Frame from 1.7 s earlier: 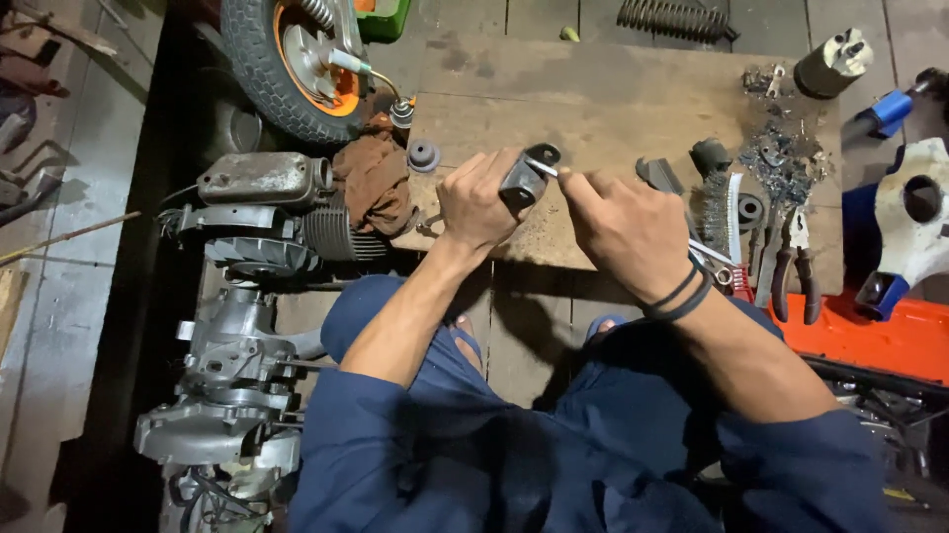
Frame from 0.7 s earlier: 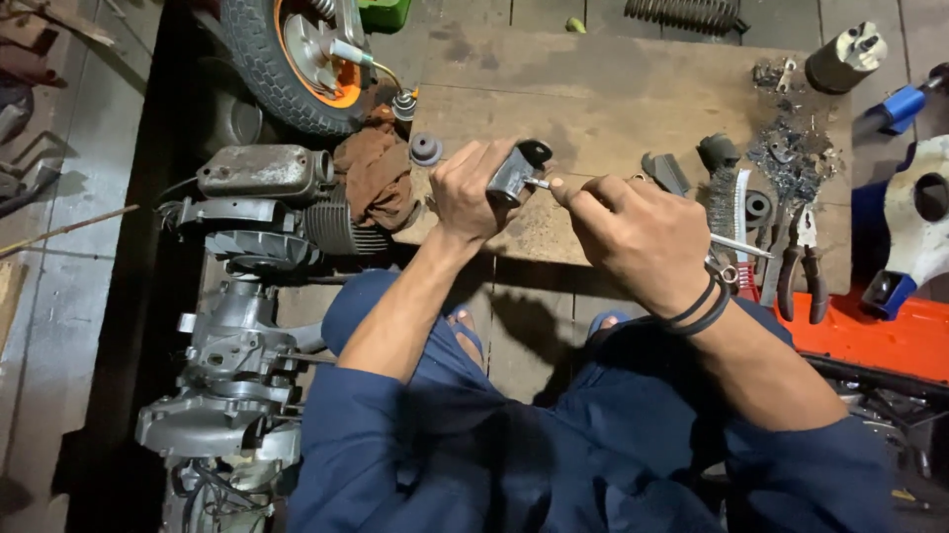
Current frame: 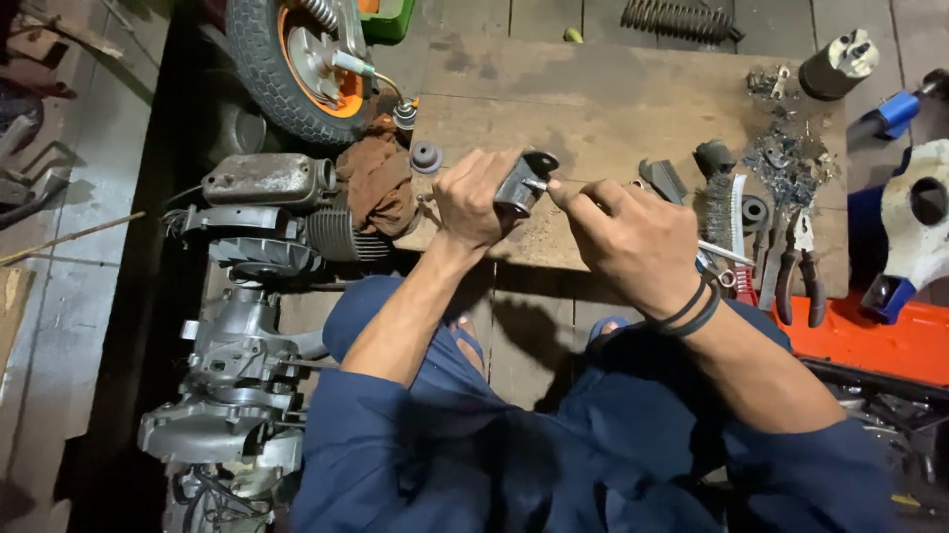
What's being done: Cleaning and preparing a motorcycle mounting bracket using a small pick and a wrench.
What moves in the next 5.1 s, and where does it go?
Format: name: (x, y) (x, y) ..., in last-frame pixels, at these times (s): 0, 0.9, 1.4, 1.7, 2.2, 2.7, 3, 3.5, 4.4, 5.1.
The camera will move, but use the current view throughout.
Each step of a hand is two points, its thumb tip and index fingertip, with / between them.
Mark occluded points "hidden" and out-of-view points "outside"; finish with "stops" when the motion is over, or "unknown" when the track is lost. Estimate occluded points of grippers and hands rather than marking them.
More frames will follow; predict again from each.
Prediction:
shock absorber with U-shaped mounting bracket: (520, 182) (510, 178) (512, 182) (521, 187) (519, 185) (518, 181) (520, 183) (518, 183) (509, 167) (505, 168)
long silver metal pick rod: (639, 222) (642, 225) (649, 229) (643, 233) (641, 228) (642, 227) (632, 227) (636, 226) (650, 189) (649, 157)
left hand: (542, 182)/(522, 155) (539, 175)/(519, 153) (536, 179)/(522, 160) (543, 184)/(531, 160) (545, 185)/(530, 156) (546, 184)/(529, 155) (545, 178)/(529, 155) (537, 176)/(525, 152) (538, 166)/(525, 126) (541, 180)/(527, 151)
right hand: (586, 197)/(567, 196) (582, 203)/(572, 208) (583, 209)/(565, 204) (565, 230)/(567, 205) (585, 206)/(568, 205) (583, 207)/(563, 204) (582, 208)/(561, 206) (581, 205)/(564, 201) (595, 170)/(587, 160) (563, 162)/(567, 157)

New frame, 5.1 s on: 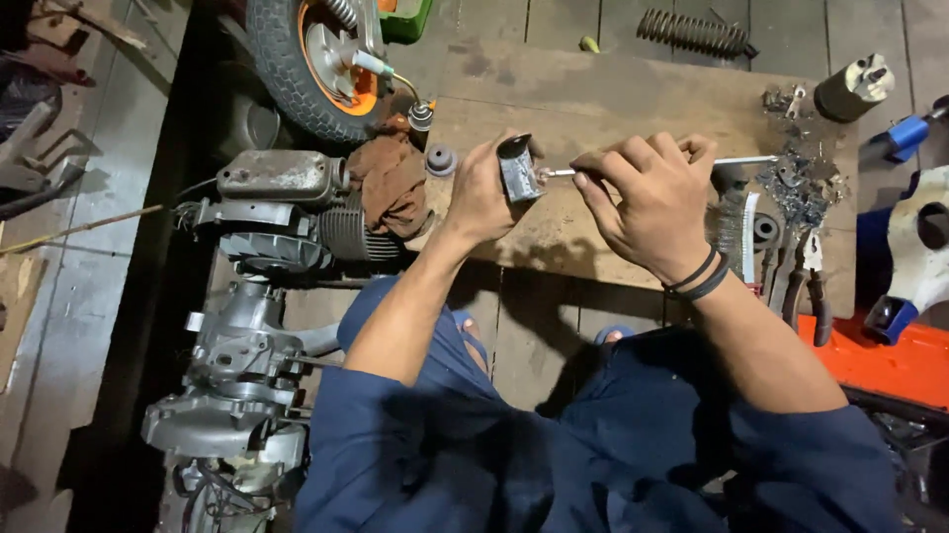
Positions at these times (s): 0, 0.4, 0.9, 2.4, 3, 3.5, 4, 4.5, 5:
shock absorber with U-shaped mounting bracket: (517, 172) (526, 201) (525, 204) (540, 200) (540, 200) (545, 205) stops
long silver metal pick rod: (661, 166) (658, 176) (662, 180) stops
left hand: (552, 185)/(540, 157) (533, 181)/(529, 170) (526, 175)/(525, 178) (547, 188)/(538, 181) (550, 191)/(541, 183) (559, 195)/(548, 186) (561, 201)/(547, 188) stops
right hand: (577, 168)/(581, 163) (567, 183)/(582, 185) (566, 186)/(581, 190) (574, 187)/(585, 185) (567, 192)/(578, 194) (577, 188)/(586, 186) (564, 197)/(578, 194) (573, 192)/(583, 187) (568, 205)/(580, 201)

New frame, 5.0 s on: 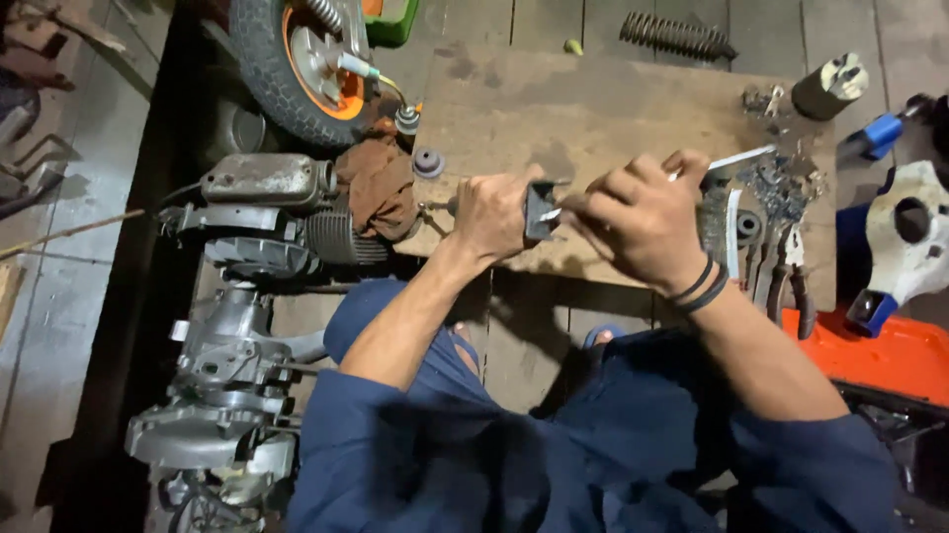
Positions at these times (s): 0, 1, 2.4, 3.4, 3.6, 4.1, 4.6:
long silver metal pick rod: (658, 182) (675, 181) (673, 188) stops
left hand: (552, 202)/(536, 195) (542, 184)/(532, 178) stops
right hand: (561, 207)/(572, 203) (571, 192)/(584, 194) (571, 198)/(581, 199) (593, 200)/(599, 196) (593, 199)/(596, 201) (579, 208)/(582, 211) (590, 198)/(589, 203)

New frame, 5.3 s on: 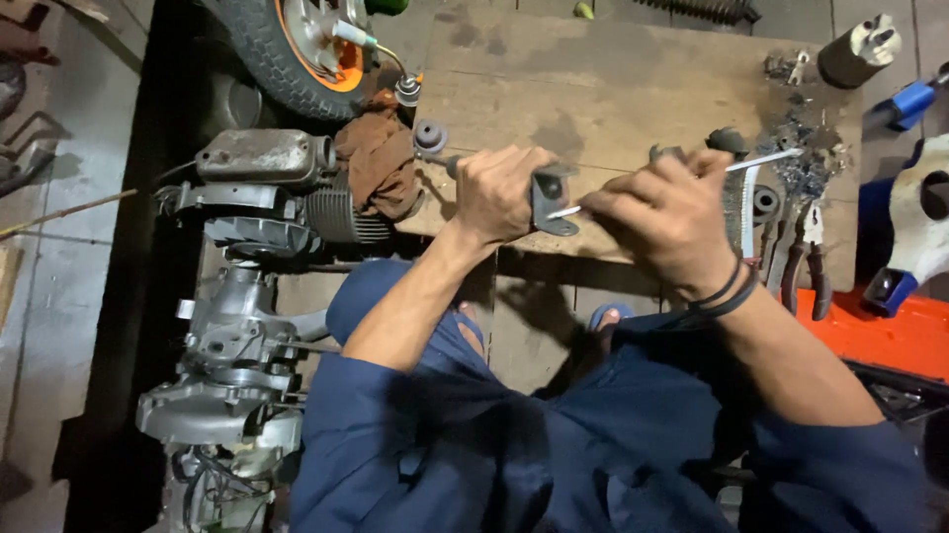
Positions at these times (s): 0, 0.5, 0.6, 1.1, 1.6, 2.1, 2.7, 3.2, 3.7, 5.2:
shock absorber with U-shaped mounting bracket: (544, 200) (543, 201) (541, 201) (546, 200) (547, 201) (543, 204) (541, 202) (546, 199) (542, 200) (455, 175)
long silver metal pick rod: (675, 184) (676, 184) (690, 177) (689, 172) (685, 172) (690, 171) (673, 182) (683, 171) (694, 170) (776, 168)
left hand: (554, 167)/(553, 166) (552, 168)/(553, 168) (549, 165)/(552, 164) (556, 169)/(555, 168) (557, 170)/(557, 170) (552, 169)/(550, 168) (554, 167)/(554, 166) (553, 165)/(556, 163) (553, 168)/(554, 167) (535, 150)/(531, 149)
right hand: (586, 190)/(592, 200) (580, 192)/(586, 202) (592, 183)/(598, 192) (595, 175)/(598, 189) (587, 186)/(592, 186) (594, 189)/(599, 189) (578, 195)/(583, 202) (590, 183)/(595, 188) (602, 177)/(608, 182) (709, 155)/(715, 146)

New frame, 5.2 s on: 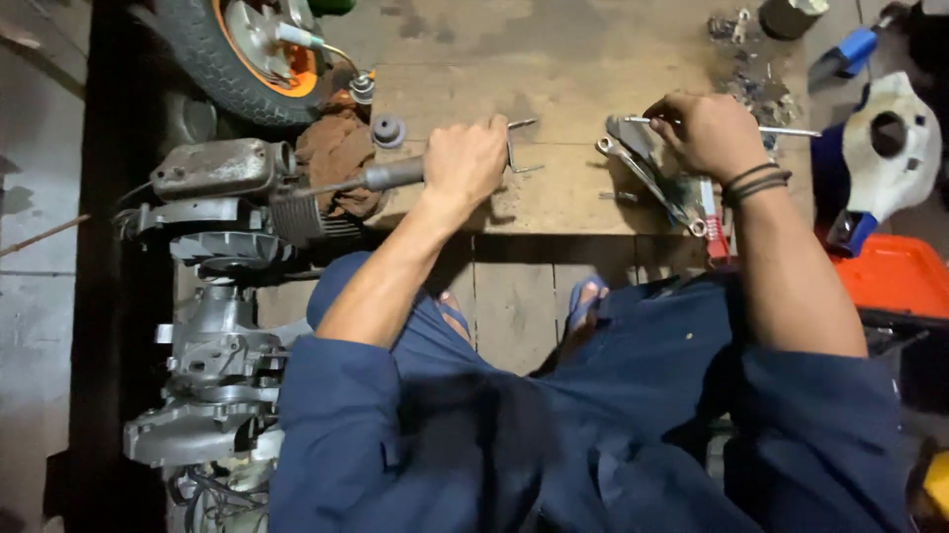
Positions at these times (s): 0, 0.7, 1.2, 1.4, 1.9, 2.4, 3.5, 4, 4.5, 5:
shock absorber with U-shaped mounting bracket: (415, 170) (381, 139) (372, 168) (375, 176) (389, 157) (395, 142) (373, 152) stops
flat dark metal scraper blade: hidden hidden hidden hidden (705, 186) (729, 58) (532, 143) (548, 147) (515, 169) (513, 167)
left hand: (490, 137)/(487, 136) (458, 148)/(476, 124) (446, 151)/(440, 142) (451, 147)/(445, 142) (470, 139)/(470, 131) (464, 156)/(477, 144) (461, 149)/(465, 140) (464, 142)/(470, 148) (466, 138)/(465, 146) (468, 130)/(465, 142)
right hand: (659, 123)/(665, 114) (738, 133)/(741, 116) (729, 146)/(741, 133) (717, 141)/(738, 128) (705, 174)/(728, 170) (750, 64)/(747, 56) (548, 141)/(557, 131) (566, 155)/(561, 132) (534, 164)/(543, 154) (524, 162)/(535, 153)

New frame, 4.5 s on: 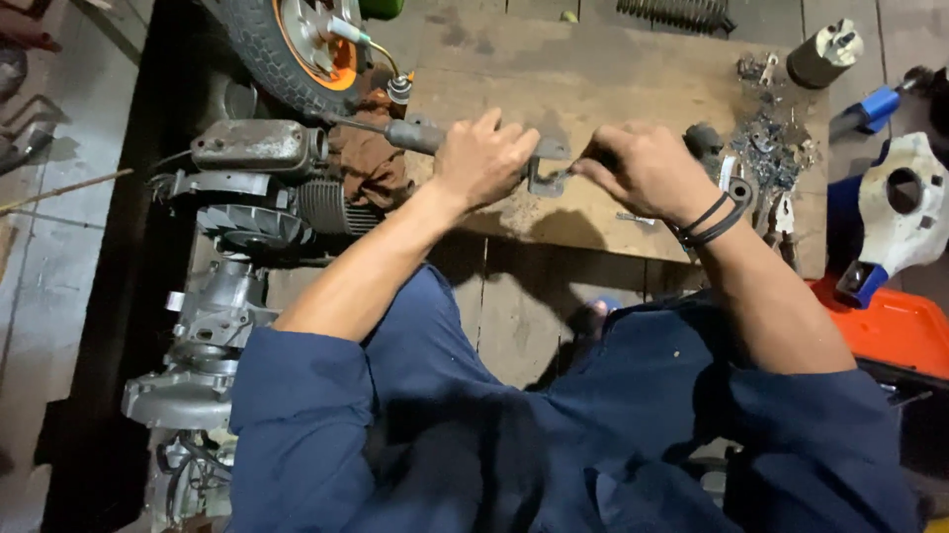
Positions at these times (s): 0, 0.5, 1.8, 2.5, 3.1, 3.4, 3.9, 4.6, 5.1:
shock absorber with U-shaped mounting bracket: (430, 139) (430, 137) (523, 165) (528, 154) (524, 151) (520, 148) (523, 159) (525, 173) (524, 176)
flat dark metal scraper blade: (568, 172) (565, 170) (592, 129) (561, 144) (557, 130) (567, 127) (555, 165) (559, 147) (556, 159)
left hand: (519, 137)/(517, 144) (523, 129)/(518, 141) (515, 167)/(508, 159) (509, 172)/(502, 162) (518, 163)/(503, 162) (540, 162)/(505, 160) (533, 175)/(507, 163) (537, 185)/(511, 170) (535, 187)/(508, 174)
right hand: (586, 169)/(595, 161) (574, 166)/(586, 159) (601, 130)/(614, 119) (568, 143)/(583, 131) (562, 133)/(583, 126) (580, 123)/(599, 120) (560, 164)/(569, 159) (566, 154)/(571, 146) (559, 160)/(570, 153)

